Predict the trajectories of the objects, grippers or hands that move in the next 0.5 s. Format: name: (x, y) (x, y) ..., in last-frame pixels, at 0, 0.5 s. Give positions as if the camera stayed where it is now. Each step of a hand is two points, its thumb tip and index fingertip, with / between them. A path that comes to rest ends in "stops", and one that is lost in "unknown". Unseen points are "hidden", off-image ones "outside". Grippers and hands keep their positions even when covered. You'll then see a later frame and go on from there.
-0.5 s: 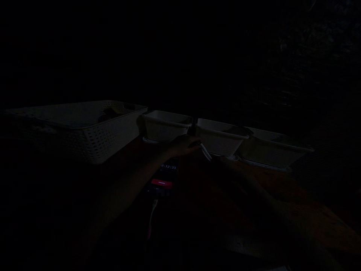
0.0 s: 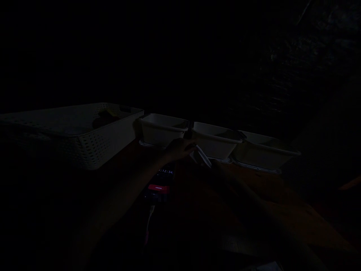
right hand: (205, 167)/(202, 164) (213, 161)/(210, 159)

